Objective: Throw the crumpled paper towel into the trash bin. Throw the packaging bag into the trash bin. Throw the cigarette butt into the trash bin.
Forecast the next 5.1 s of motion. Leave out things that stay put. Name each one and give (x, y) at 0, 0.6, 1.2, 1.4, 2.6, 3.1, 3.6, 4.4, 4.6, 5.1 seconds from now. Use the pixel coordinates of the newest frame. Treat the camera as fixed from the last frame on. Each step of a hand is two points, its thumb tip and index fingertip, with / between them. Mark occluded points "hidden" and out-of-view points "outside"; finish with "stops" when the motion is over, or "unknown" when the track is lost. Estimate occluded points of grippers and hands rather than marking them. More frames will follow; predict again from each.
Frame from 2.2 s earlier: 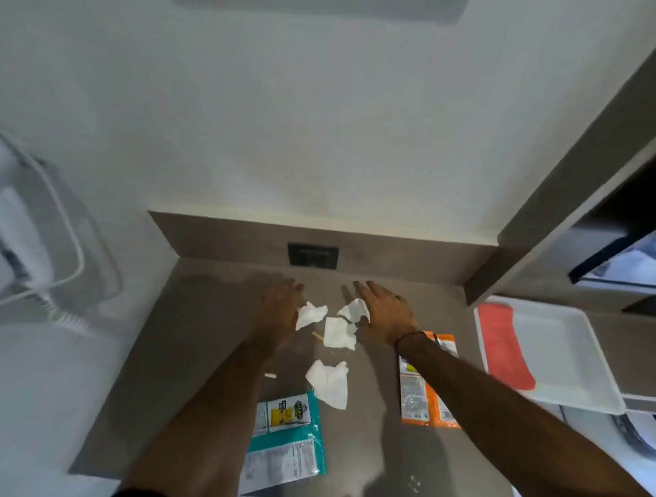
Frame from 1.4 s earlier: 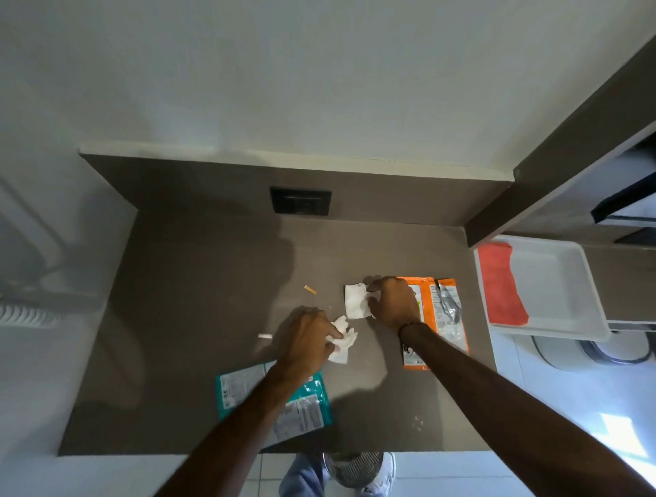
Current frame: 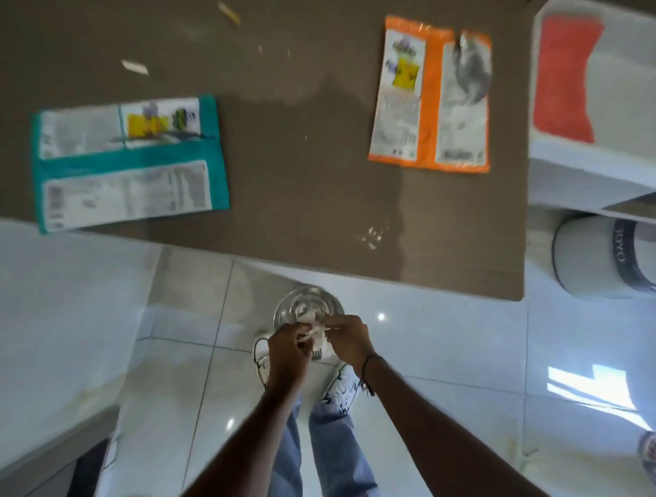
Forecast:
teal packaging bag: (130, 163) (130, 163) (144, 157) (175, 159) (411, 138) (428, 217) (335, 313) (296, 344) stops
orange packaging bag: (432, 96) (432, 96) (432, 96) (432, 96) (432, 96) (517, 259) (381, 298) (308, 318) stops
left hand: (311, 342)/(309, 328) (265, 349)/(275, 347) (47, 174)/(18, 161) (63, 145)/(71, 140) (423, 80)/(405, 74) (421, 193)/(437, 199) (299, 360)/(307, 344) (280, 363)/(277, 341) (268, 353)/(270, 336) (85, 97)/(105, 78)
right hand: (336, 336)/(321, 325) (336, 343)/(326, 338) (186, 177)/(216, 162) (212, 167)/(218, 162) (490, 75)/(483, 70) (524, 217)/(508, 195) (364, 372)/(357, 343) (339, 348)/(331, 335) (326, 345)/(312, 338) (184, 52)/(184, 44)

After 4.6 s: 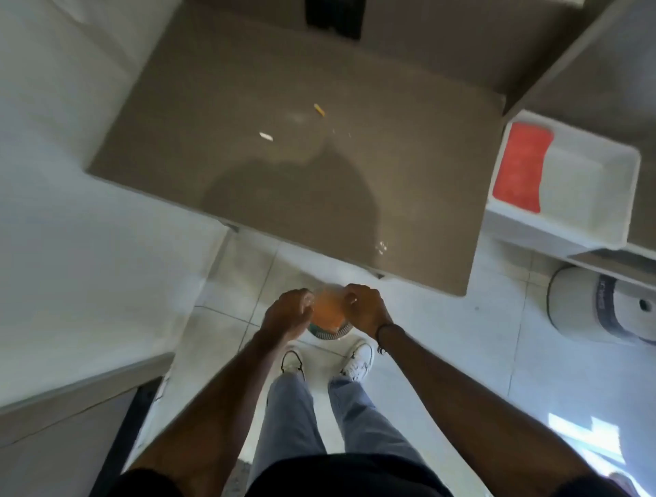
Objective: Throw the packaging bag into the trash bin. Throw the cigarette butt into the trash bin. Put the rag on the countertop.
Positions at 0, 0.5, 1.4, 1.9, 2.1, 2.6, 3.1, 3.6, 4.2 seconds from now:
white cigarette butt: (266, 136) (266, 136) (286, 173) (315, 267) (327, 305) hidden hidden hidden hidden
orange cigarette butt: (320, 110) (320, 110) (309, 175) hidden hidden hidden hidden hidden hidden
left hand: (311, 306)/(312, 298) (253, 161)/(261, 151) (282, 171)/(285, 171) (325, 296)/(327, 293) (317, 291)/(321, 285) (316, 267)/(322, 268) (394, 207)/(403, 214) (525, 174)/(529, 161) (539, 165)/(546, 143)
right hand: (346, 307)/(338, 302) (303, 147)/(301, 140) (313, 176)/(307, 174) (346, 297)/(334, 293) (354, 293)/(346, 288) (375, 282)/(363, 279) (462, 226)/(455, 219) (542, 186)/(557, 185) (540, 183)/(542, 174)

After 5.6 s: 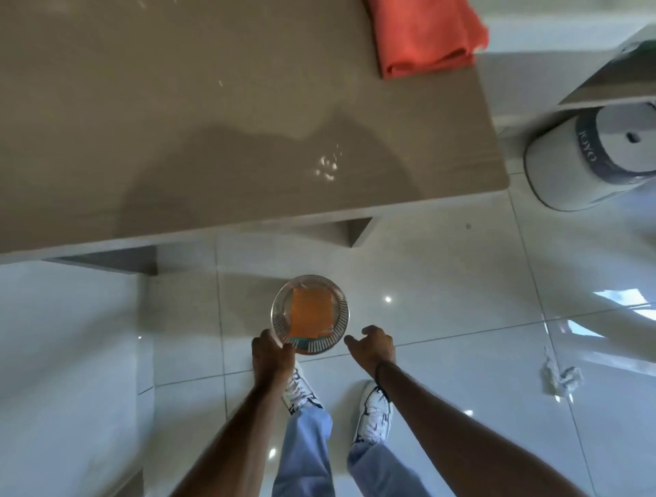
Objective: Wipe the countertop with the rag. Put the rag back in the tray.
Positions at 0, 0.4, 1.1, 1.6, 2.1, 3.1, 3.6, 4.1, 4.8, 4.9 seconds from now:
red rag: (425, 31) (425, 31) (425, 31) (400, 11) (350, 15) (315, 182) (306, 345) (380, 91) (375, 126) (375, 126)
round metal trash bin: (310, 315) (309, 314) (287, 380) (267, 343) (281, 307) (270, 327) (204, 354) (233, 349) (296, 333) (300, 325)
left hand: (291, 345)/(279, 342) (290, 334)/(279, 335) (246, 409)/(241, 395) (233, 363)/(208, 370) (239, 316)/(237, 329) (217, 348)/(214, 354) (169, 402)/(166, 391) (190, 388)/(176, 382) (260, 333)/(264, 338) (268, 327)/(270, 328)
right hand: (344, 334)/(359, 334) (338, 330)/(341, 335) (353, 338)/(359, 326) outside outside (303, 190)/(261, 142) (268, 357)/(247, 377) (358, 16)/(357, 21) (337, 319)/(337, 309) (338, 312)/(335, 309)

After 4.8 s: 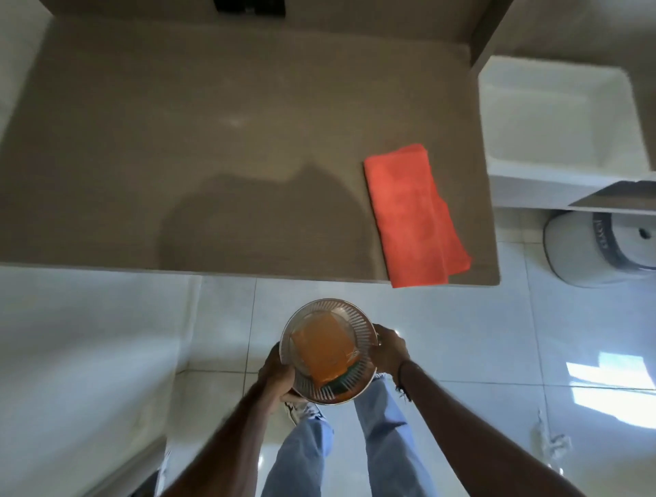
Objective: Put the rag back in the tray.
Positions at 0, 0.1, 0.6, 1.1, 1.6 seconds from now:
left hand: (305, 345)/(305, 350) (307, 342)/(307, 343) (307, 361)/(303, 345) (311, 353)/(316, 338) (377, 230)/(381, 217)
right hand: (362, 347)/(363, 339) (361, 341)/(359, 337) (354, 342)/(353, 332) (350, 348)/(344, 341) (435, 241)/(467, 218)

